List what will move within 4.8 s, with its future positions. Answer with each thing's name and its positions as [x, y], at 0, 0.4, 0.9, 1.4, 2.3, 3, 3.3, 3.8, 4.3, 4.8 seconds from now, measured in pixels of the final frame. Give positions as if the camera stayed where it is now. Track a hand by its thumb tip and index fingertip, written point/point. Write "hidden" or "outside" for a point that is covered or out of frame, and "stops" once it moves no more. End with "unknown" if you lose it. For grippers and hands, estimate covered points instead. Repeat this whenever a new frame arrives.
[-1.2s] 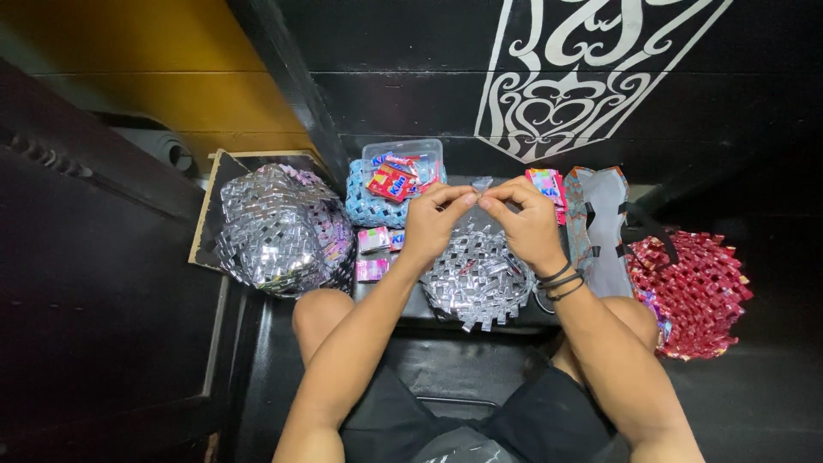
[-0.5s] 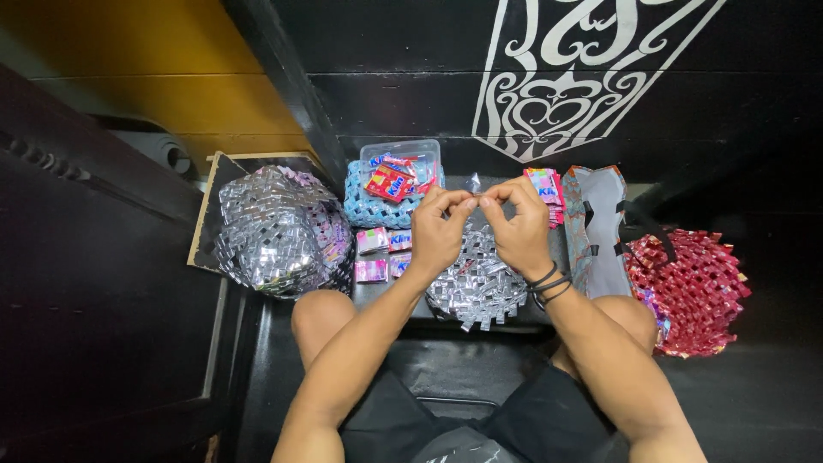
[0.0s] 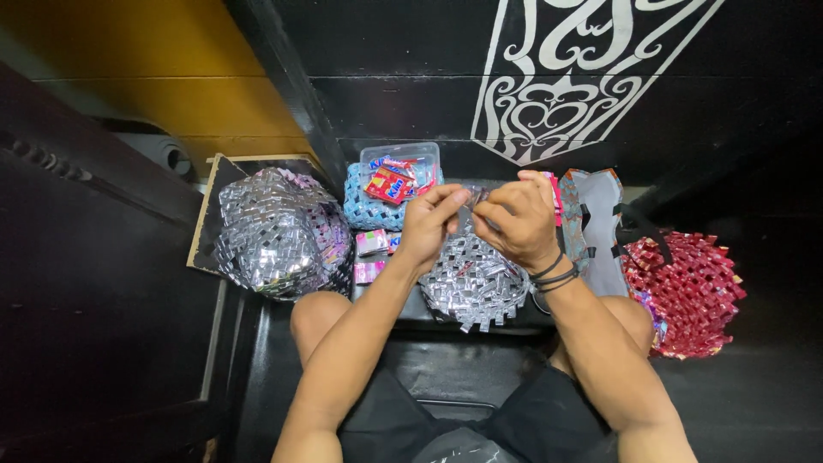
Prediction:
left hand: [461, 193]/[463, 189] [476, 203]/[474, 188] [476, 203]/[477, 198] [475, 203]/[471, 193] [475, 205]/[475, 200] [477, 213]/[476, 204] [481, 216]/[479, 203] [472, 200]/[469, 193] [474, 203]/[468, 194] [474, 211]/[457, 186]
right hand: [471, 208]/[478, 209] [492, 192]/[495, 190] [487, 196]/[489, 197] [483, 199]/[487, 198] [482, 201]/[484, 201] [480, 209]/[486, 205] [476, 214]/[485, 208] [478, 203]/[482, 199] [479, 203]/[482, 202] [487, 198]/[488, 204]

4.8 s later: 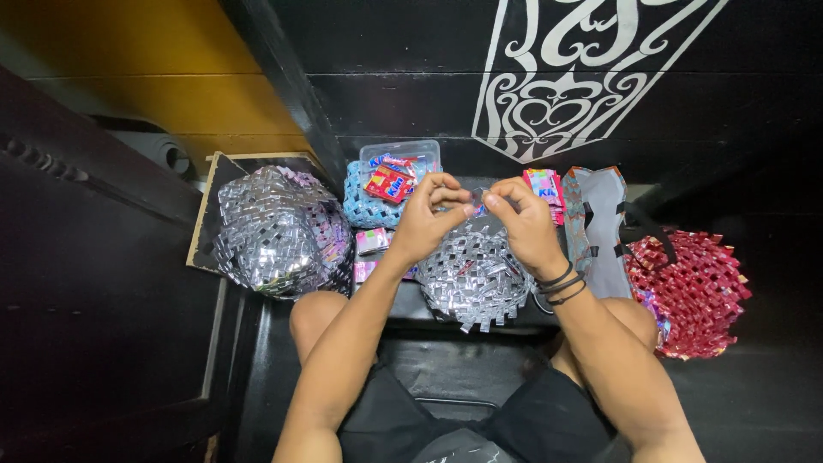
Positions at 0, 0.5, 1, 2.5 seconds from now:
small silver foil wrapper: [477, 202] [476, 202] [472, 227] [477, 198]
right hand: [487, 197]/[488, 204] [486, 201]/[486, 204] [479, 223]/[486, 231] [478, 208]/[480, 188]

